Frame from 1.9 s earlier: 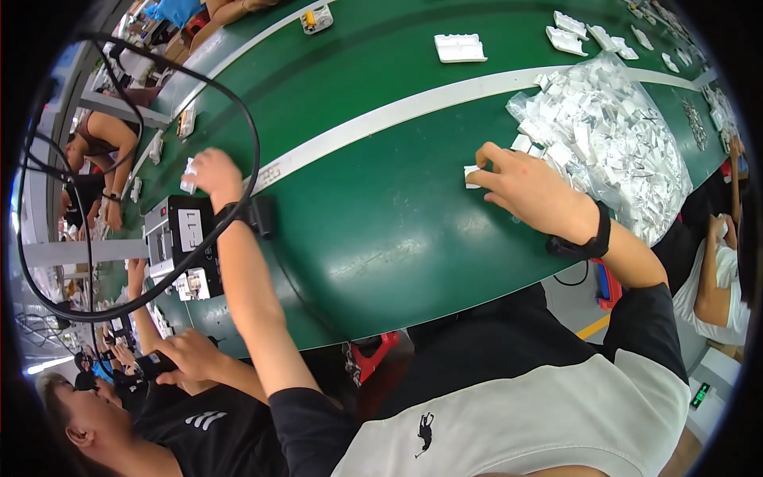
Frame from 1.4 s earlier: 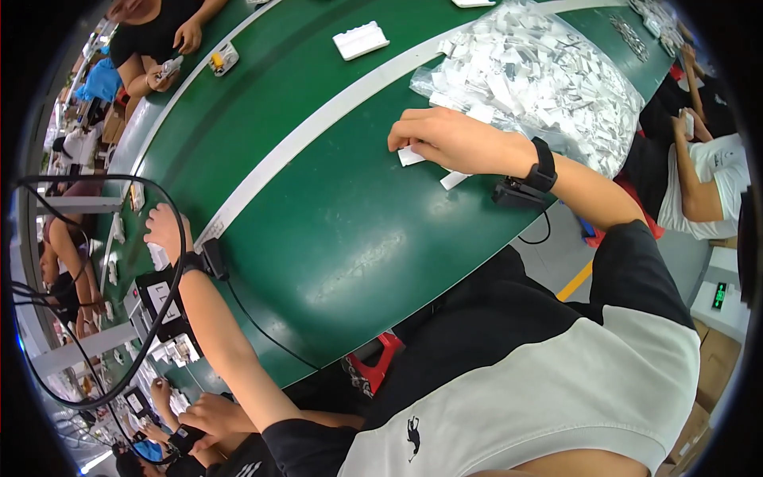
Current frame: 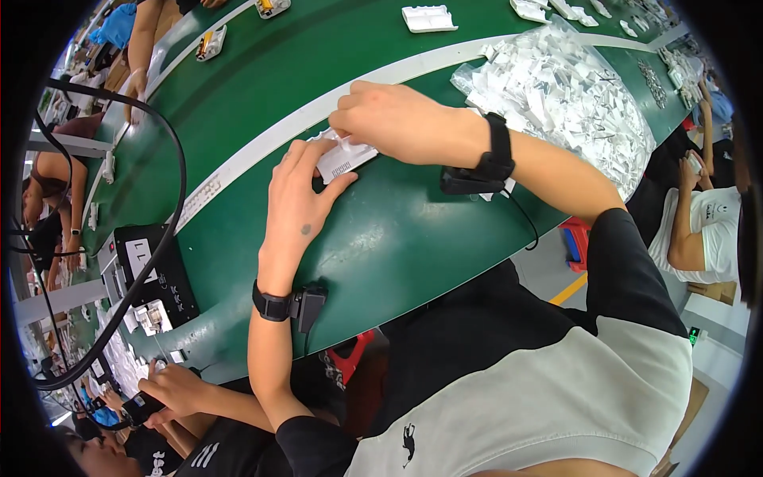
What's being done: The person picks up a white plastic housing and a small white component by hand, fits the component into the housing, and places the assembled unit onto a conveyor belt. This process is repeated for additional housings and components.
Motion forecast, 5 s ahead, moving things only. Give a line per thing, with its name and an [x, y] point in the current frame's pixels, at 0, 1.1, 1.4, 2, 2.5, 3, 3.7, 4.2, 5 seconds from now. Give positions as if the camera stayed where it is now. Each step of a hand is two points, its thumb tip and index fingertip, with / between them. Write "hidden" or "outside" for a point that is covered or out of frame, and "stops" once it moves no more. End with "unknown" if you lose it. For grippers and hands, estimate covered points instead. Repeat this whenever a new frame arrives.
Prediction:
white plastic housing: [343, 155] [353, 140] [336, 129] [263, 89] stops
left hand: [349, 180]/[335, 146] [343, 180]/[340, 145] [320, 178]/[318, 142] [251, 149]/[242, 128] [247, 146]/[243, 130] [242, 151]/[243, 141] [271, 133]/[272, 124] [272, 138]/[273, 136] [273, 137]/[273, 135]
right hand: [359, 134]/[350, 130] [364, 144]/[355, 134] [592, 96]/[591, 92] [525, 94]/[515, 53] [539, 96]/[527, 69] [608, 84]/[608, 83] [496, 120]/[493, 121] [450, 132]/[451, 127] [442, 126]/[430, 113]

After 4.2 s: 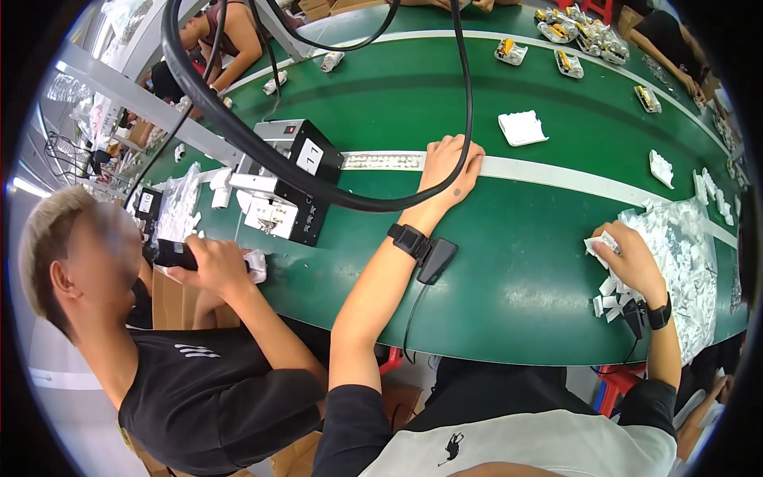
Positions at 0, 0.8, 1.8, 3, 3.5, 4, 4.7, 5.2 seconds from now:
small white component: hidden hidden hidden hidden hidden [587, 298] [570, 307] [570, 321]
left hand: [478, 158]/[479, 157] [477, 158]/[477, 156] [479, 158]/[478, 157] [460, 161]/[462, 156] [462, 163]/[464, 158] [460, 157]/[461, 154] [436, 153]/[440, 145] [339, 130]/[333, 126]
right hand: [599, 248]/[600, 244] [596, 240]/[595, 225] [580, 276]/[570, 236] [602, 287]/[604, 276] [627, 260]/[624, 256] [588, 297]/[592, 287] [561, 312]/[569, 299] [561, 322]/[568, 313]

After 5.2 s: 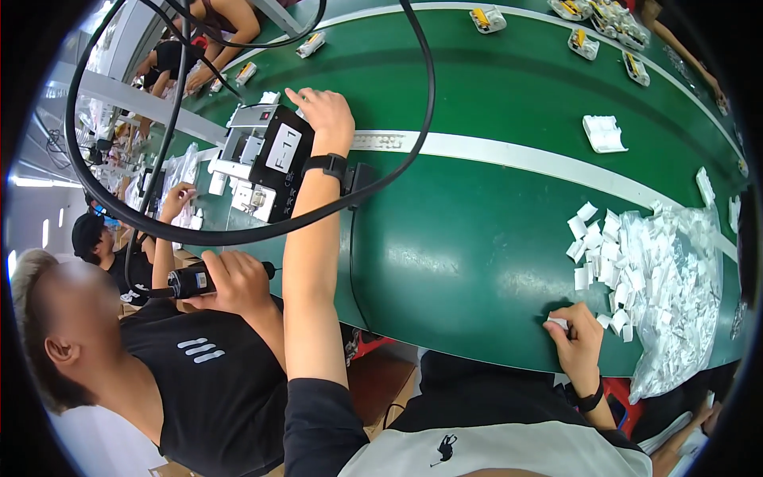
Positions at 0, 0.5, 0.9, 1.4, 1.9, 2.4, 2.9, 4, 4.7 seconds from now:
white plastic housing: [303, 112] [410, 104] [467, 172] [477, 182] [481, 192] [493, 193] [494, 193] [497, 170] [547, 102]
white plastic housing: hidden hidden hidden hidden hidden [289, 110] [289, 110] [289, 110] [307, 90]
small white component: [557, 324] [562, 298] [562, 310] [559, 310] [572, 278] [516, 206] [501, 183] hidden hidden
left hand: [329, 106]/[324, 102] [408, 127]/[407, 118] [474, 195]/[476, 180] [483, 200]/[493, 185] [488, 206]/[499, 193] [483, 202]/[488, 172] [485, 205]/[495, 174] [484, 191]/[484, 158] [315, 95]/[306, 89]
right hand: [547, 323]/[555, 316] [565, 314]/[561, 295] [565, 313]/[559, 301] [563, 311]/[565, 307] [585, 287]/[587, 282] [524, 204]/[528, 198] [504, 177]/[510, 174] [521, 157]/[524, 151] [581, 239]/[583, 220]

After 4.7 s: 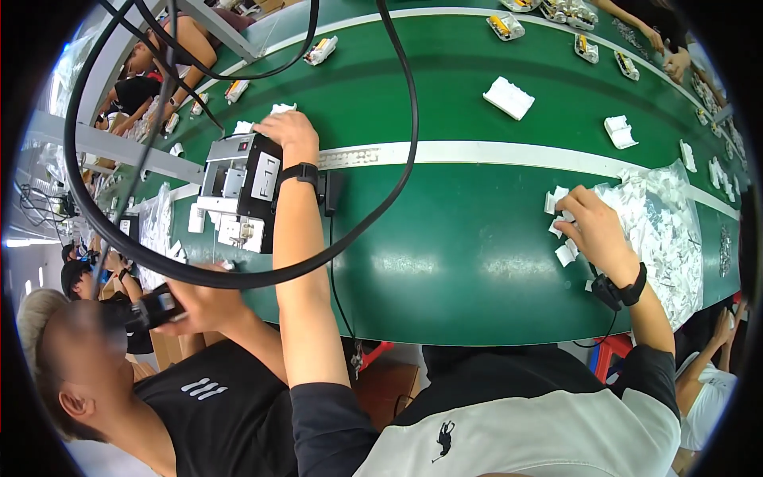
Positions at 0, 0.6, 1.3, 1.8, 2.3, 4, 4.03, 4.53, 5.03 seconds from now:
white plastic housing: [283, 112] [452, 147] [473, 189] [454, 192] [461, 191] [469, 191] stops
small white component: hidden [558, 194] [479, 181] [483, 181] [489, 175] [483, 186] [483, 186] [481, 188] hidden
left hand: [288, 116]/[278, 111] [412, 165]/[409, 157] [461, 208]/[468, 175] [467, 207]/[474, 179] [477, 208]/[482, 181] [464, 213]/[475, 176] [464, 213]/[474, 177] [465, 213]/[471, 186] [469, 208]/[469, 186]
right hand: [563, 223]/[563, 205] [552, 196]/[547, 181] [481, 177]/[484, 171] [489, 178]/[491, 172] [495, 174]/[494, 169] [484, 181]/[485, 174] stops

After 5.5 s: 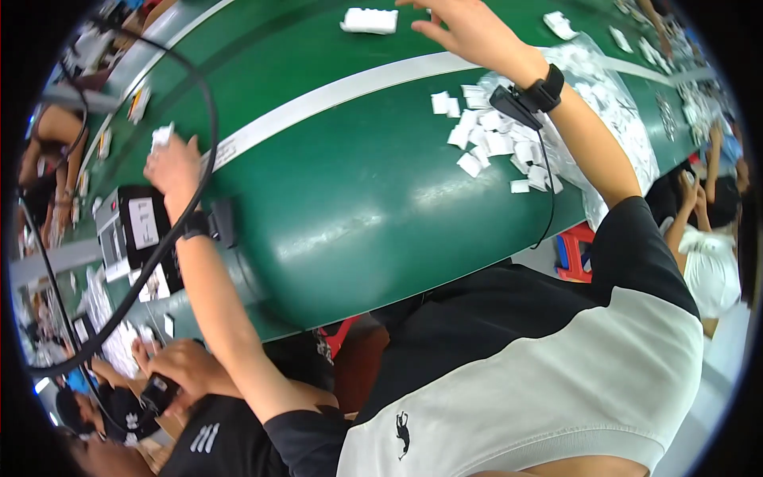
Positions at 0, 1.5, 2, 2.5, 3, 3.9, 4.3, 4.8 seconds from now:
white plastic housing: [162, 138] [366, 129] [369, 132] [367, 129] [363, 122] [361, 29] stops
small white component: hidden [408, 105] [378, 119] [375, 120] [370, 106] hidden hidden hidden
small white component: hidden hidden hidden hidden hidden [394, 108] [278, 120] [284, 118]
left hand: [189, 133]/[173, 130] [369, 157]/[362, 123] [369, 155]/[358, 116] [373, 156]/[369, 125] [368, 143]/[363, 118] [234, 127]/[232, 124] [231, 127]/[228, 120] [190, 143]/[183, 134]
right hand: [424, 34]/[415, 14] [409, 105]/[403, 98] [380, 119]/[377, 113] [374, 118]/[377, 107] [370, 107]/[369, 99] [398, 114]/[400, 102] [287, 120]/[290, 105] [283, 121]/[280, 116]

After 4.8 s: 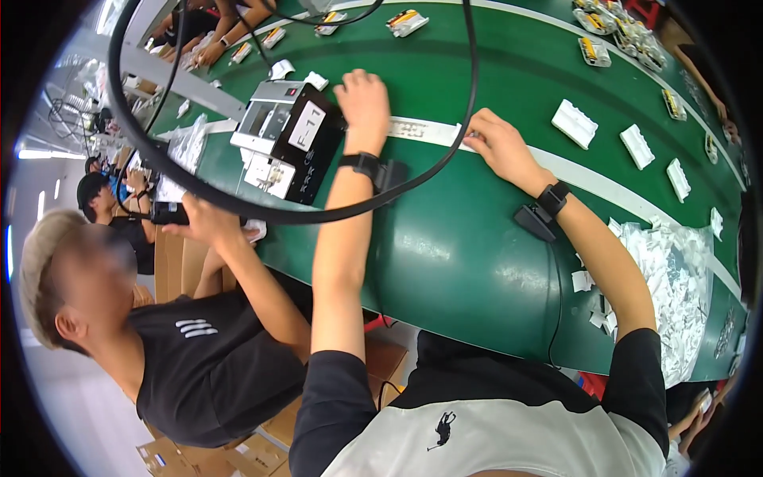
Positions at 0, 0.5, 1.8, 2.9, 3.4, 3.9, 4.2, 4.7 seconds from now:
white plastic housing: [316, 81] [310, 91] [511, 191] [511, 191] [586, 130] stops
small white component: [467, 140] [461, 134] [495, 181] hidden hidden hidden hidden hidden
left hand: [369, 93]/[367, 81] [338, 78]/[335, 78] [479, 197]/[485, 166] [477, 192]/[483, 165] [346, 76]/[341, 66] [314, 55]/[309, 56] [325, 54]/[312, 54] [347, 54]/[329, 47]
right hand: [466, 141]/[466, 135] [457, 139]/[451, 133] [504, 177]/[508, 174] [507, 166]/[506, 159] [579, 232]/[583, 204] [576, 264]/[580, 250] [590, 269]/[593, 252] [585, 278]/[583, 258]

